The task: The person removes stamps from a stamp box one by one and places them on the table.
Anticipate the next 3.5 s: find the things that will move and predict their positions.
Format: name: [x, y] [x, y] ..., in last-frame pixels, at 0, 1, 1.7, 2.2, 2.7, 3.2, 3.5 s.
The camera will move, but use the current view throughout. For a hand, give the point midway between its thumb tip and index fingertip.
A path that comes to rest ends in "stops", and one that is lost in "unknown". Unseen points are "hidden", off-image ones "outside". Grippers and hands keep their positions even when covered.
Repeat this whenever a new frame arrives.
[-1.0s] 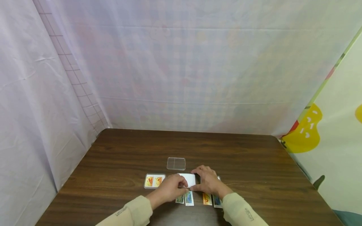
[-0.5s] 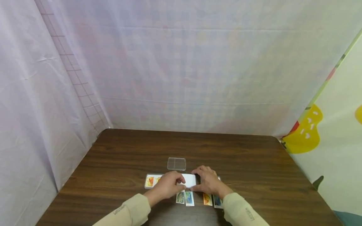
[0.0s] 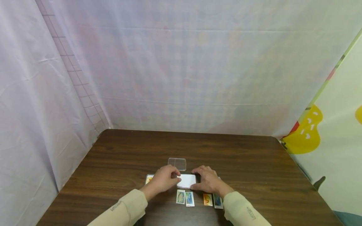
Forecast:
left hand: [185, 176] [176, 162] [176, 160] [177, 161] [178, 162] stops
right hand: [196, 178] [196, 164] [190, 160] [188, 162] [187, 163] [188, 164] [190, 164]

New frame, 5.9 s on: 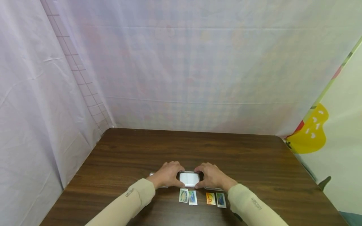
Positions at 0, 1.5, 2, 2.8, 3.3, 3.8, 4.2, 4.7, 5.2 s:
clear plastic lid: [162, 187] [162, 187] [162, 187] [162, 187] [162, 187] [162, 187] [159, 181] stops
left hand: [190, 177] [189, 176] [184, 175] [171, 174] [163, 175] [161, 177] stops
right hand: [199, 177] [199, 177] [194, 174] [183, 175] [178, 176] [174, 176] [172, 177] stops

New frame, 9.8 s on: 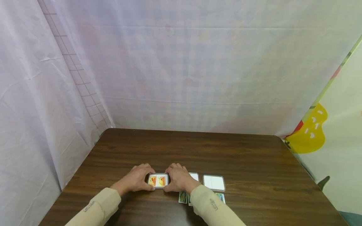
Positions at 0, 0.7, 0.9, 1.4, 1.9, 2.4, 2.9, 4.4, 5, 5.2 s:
clear plastic lid: [158, 181] [158, 181] [158, 181] [158, 181] [157, 180] [155, 178] [147, 174] [134, 170] [138, 168] [138, 168]
left hand: [161, 180] [161, 180] [161, 180] [161, 179] [160, 179] [156, 176] [150, 173] [137, 170] [141, 167] [141, 167]

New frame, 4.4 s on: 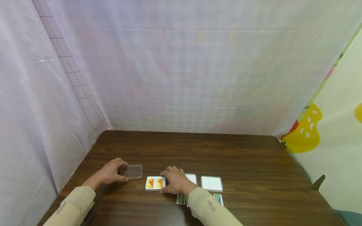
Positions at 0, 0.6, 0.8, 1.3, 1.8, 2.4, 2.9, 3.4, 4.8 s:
left hand: [135, 171] [139, 169] [138, 169] [139, 167] [142, 167] [145, 169] [150, 172] [153, 176] [155, 179]

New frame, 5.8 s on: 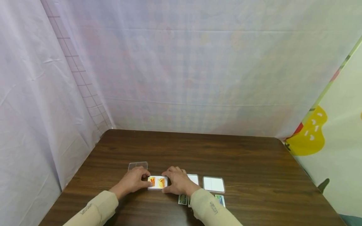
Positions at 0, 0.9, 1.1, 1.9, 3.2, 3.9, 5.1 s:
yellow and red stamp: [152, 181] [151, 181] [151, 181] [152, 181] [147, 181] [145, 191] [145, 197]
left hand: [157, 179] [156, 178] [156, 178] [155, 177] [152, 177] [149, 186] [149, 191]

